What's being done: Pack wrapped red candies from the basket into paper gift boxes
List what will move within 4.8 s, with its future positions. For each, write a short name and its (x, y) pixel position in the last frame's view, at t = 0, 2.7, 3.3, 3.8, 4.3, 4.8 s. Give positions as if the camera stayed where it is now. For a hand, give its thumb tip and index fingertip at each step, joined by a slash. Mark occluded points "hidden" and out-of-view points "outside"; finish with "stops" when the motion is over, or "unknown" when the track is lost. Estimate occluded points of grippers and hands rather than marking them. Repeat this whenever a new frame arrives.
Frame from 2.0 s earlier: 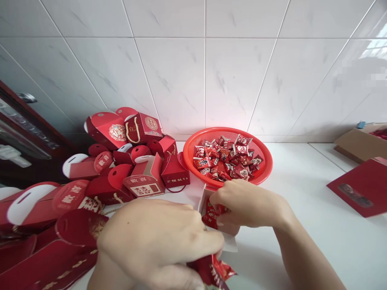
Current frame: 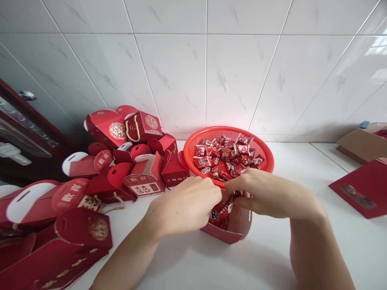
red paper gift box with rounded flaps: (227, 220) (227, 229) (220, 222) stops
handful of red wrapped candies: (221, 214) (214, 234) stops
left hand: (206, 203)/(207, 217) (217, 243)/(232, 221) unknown
right hand: (245, 198)/(234, 210) (244, 216)/(236, 215) (243, 210)/(236, 209) (239, 199)/(232, 198) (230, 202)/(233, 196) (233, 205)/(236, 205)

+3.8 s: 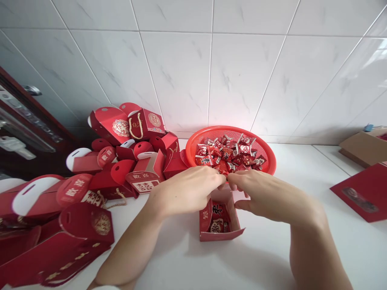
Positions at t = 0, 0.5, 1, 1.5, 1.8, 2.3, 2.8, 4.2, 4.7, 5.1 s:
red paper gift box with rounded flaps: (220, 219) (217, 220) (217, 225) (213, 242) (215, 248) (208, 244) (213, 237) (297, 212) (317, 215) (342, 220)
left hand: (207, 192)/(211, 198) (202, 196)/(206, 194) (221, 206)/(209, 197) (213, 206)/(207, 197) (202, 215)/(217, 198) (187, 242)/(205, 227) (196, 255)/(210, 216) (230, 229)/(216, 225) (230, 259)/(223, 247) (217, 243)/(219, 233)
right hand: (240, 198)/(234, 198) (231, 201)/(235, 196) (235, 204)/(238, 204) (239, 201)/(247, 208) (244, 207)/(253, 214) (243, 230)/(234, 201) (229, 216)/(234, 197) (289, 207)/(294, 200) unknown

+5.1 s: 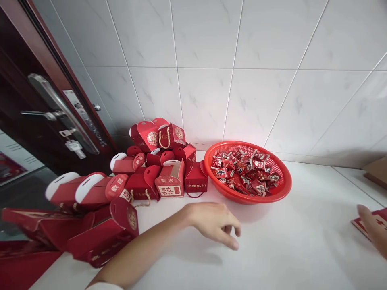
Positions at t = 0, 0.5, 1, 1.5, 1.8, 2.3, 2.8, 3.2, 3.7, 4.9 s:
red paper gift box with rounded flaps: (355, 228) outside stops
red double-happiness gift box with cord handles: (171, 180) (170, 181) (188, 225) (231, 230) (240, 233) (236, 230) (230, 232) (226, 236) (223, 227) (214, 223)
left hand: (235, 251)/(236, 243) (173, 176)/(170, 178) (193, 198)/(198, 209) (236, 256)/(238, 264) (257, 275)/(251, 268) (261, 251)/(247, 243) (233, 266)/(236, 211) (229, 275)/(233, 223) (228, 263)/(237, 217) (226, 158)/(226, 153)

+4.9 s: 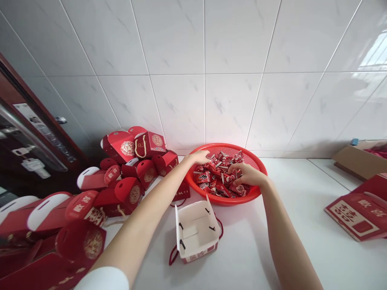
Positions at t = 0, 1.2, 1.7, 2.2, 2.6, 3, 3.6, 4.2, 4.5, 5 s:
bunch of red and orange wrapped candies: hidden hidden hidden hidden hidden hidden hidden hidden (217, 163) (224, 155)
left hand: (209, 162)/(210, 157) (215, 176)/(213, 174) (215, 172)/(212, 172) (216, 183)/(215, 177) (218, 170)/(217, 169) (216, 160)/(215, 164) (212, 174)/(211, 172) (218, 173)/(217, 170) (220, 169)/(216, 166) (224, 156)/(223, 156)
right hand: (234, 186)/(229, 176) (239, 162)/(241, 162) (239, 161)/(241, 161) (238, 163)/(240, 164) (237, 163)/(240, 163) (237, 164)/(240, 164) (237, 164)/(239, 165) (237, 164)/(239, 165) (237, 165)/(237, 166) (232, 163)/(236, 168)

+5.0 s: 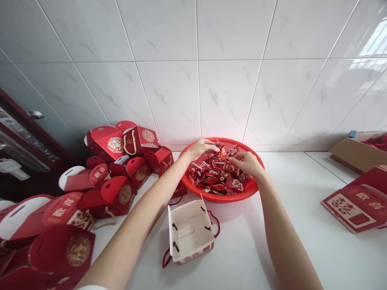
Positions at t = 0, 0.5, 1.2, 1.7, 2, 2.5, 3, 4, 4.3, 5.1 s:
bunch of red and orange wrapped candies: (220, 150) (219, 153) (212, 156) (213, 157) (214, 159) (211, 156) (213, 154) (208, 152) (207, 152) (211, 154)
right hand: (229, 158)/(233, 163) (223, 153)/(224, 152) (215, 157)/(215, 154) (217, 157)/(216, 158) (217, 158)/(221, 161) (214, 156)/(219, 159) (219, 152)/(218, 156) (229, 164)/(223, 153) (227, 173)/(221, 167) (223, 154)/(221, 157)

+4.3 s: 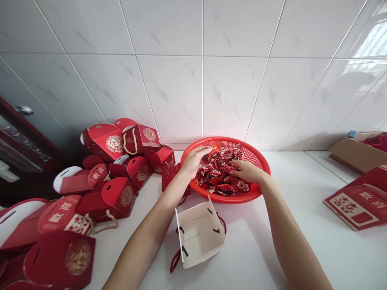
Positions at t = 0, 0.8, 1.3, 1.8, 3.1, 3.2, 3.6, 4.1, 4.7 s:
right hand: (231, 173)/(225, 167) (229, 154)/(227, 157) (227, 153)/(227, 153) (230, 161)/(223, 152) (245, 177)/(241, 178) (245, 178)/(239, 177) (238, 165)/(233, 160) (240, 183)/(241, 178) (235, 159)/(235, 159)

